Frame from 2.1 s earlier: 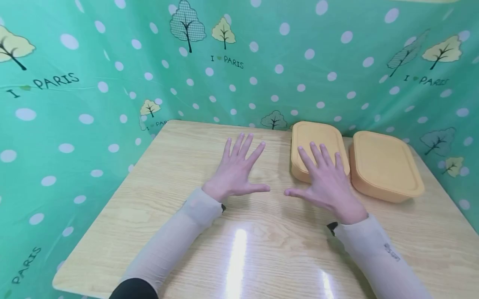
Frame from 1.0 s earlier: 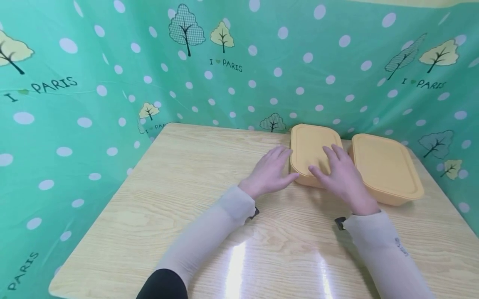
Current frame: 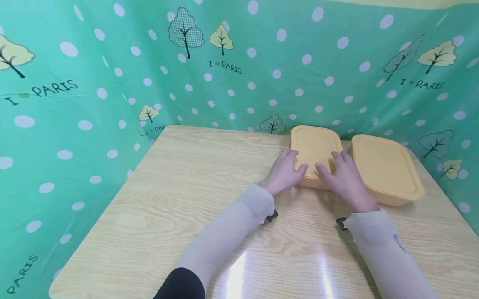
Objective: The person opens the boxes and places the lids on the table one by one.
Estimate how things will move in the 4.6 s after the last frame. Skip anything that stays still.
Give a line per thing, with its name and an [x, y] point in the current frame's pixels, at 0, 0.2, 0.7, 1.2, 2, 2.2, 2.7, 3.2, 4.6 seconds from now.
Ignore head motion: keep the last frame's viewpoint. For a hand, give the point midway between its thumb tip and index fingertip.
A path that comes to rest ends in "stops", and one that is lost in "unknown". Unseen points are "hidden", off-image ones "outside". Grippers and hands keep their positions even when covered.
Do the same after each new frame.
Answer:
small orange box lid: [317, 152] [317, 152] [317, 152] [318, 152] [314, 152] [314, 152] [312, 152] [310, 152] [304, 152]
small orange plastic box: [314, 182] [314, 182] [315, 182] [316, 182] [314, 182] [313, 182] [312, 182] [310, 182] [304, 182]
right hand: [325, 158] [326, 159] [340, 162] [343, 167] [342, 161] [342, 162] [340, 161] [339, 161] [331, 160]

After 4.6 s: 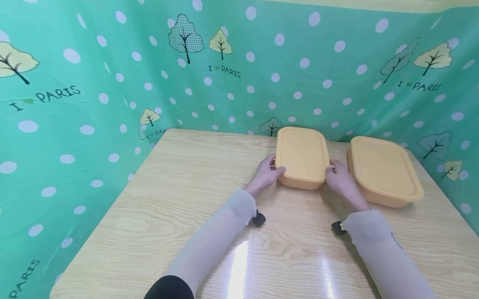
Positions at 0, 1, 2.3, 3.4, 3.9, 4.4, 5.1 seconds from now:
small orange box lid: [302, 154] [298, 153] [289, 152] [283, 152] [282, 152] [279, 152] [277, 151]
small orange plastic box: [302, 184] [298, 184] [288, 183] [282, 182] [281, 182] [278, 182] [276, 181]
left hand: [278, 161] [274, 161] [264, 160] [259, 160] [257, 160] [255, 160] [252, 160]
right hand: [330, 162] [325, 161] [315, 161] [309, 161] [307, 161] [305, 161] [302, 160]

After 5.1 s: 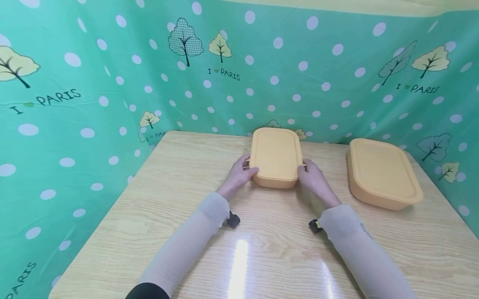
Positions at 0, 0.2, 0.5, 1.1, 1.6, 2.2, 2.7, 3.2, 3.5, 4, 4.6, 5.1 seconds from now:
small orange box lid: [276, 153] [275, 153] [274, 153] [271, 152] [269, 152] [267, 152] [264, 152] [262, 152] [261, 152] [258, 151] [254, 152] [252, 151]
small orange plastic box: [275, 183] [275, 183] [273, 183] [270, 182] [268, 182] [266, 182] [263, 182] [261, 182] [260, 182] [257, 181] [253, 181] [251, 181]
left hand: [252, 162] [251, 162] [249, 161] [247, 161] [245, 161] [243, 162] [241, 162] [238, 162] [237, 161] [234, 161] [230, 161] [227, 160]
right hand: [301, 162] [300, 162] [299, 161] [296, 160] [293, 160] [291, 160] [288, 160] [285, 160] [283, 159] [281, 159] [277, 158] [274, 159]

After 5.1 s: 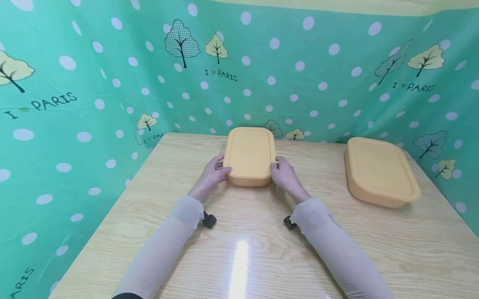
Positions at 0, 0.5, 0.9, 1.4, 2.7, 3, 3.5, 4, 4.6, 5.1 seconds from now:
small orange box lid: [250, 151] [248, 151] [246, 151] [245, 151] [239, 150] [238, 151] [235, 150] [233, 150] stops
small orange plastic box: [249, 181] [247, 181] [245, 181] [244, 181] [238, 180] [237, 180] [233, 179] [231, 179] stops
left hand: [226, 161] [223, 161] [221, 161] [220, 161] [213, 160] [212, 160] [209, 160] [207, 160] [204, 159] [204, 157]
right hand: [272, 159] [270, 158] [268, 158] [267, 158] [261, 158] [259, 157] [257, 157] [254, 157] [251, 157] [250, 158]

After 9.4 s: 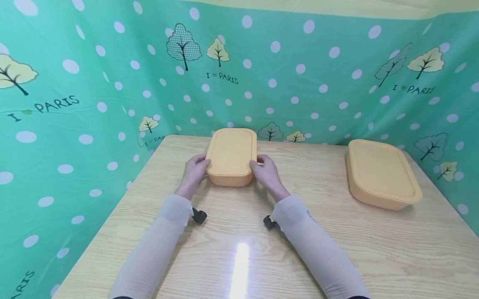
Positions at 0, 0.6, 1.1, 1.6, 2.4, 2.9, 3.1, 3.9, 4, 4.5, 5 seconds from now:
left hand: [204, 157] [204, 158] [205, 159] [205, 159] [205, 158] [205, 159] [205, 159] [208, 156] [210, 156] [222, 159] [231, 166]

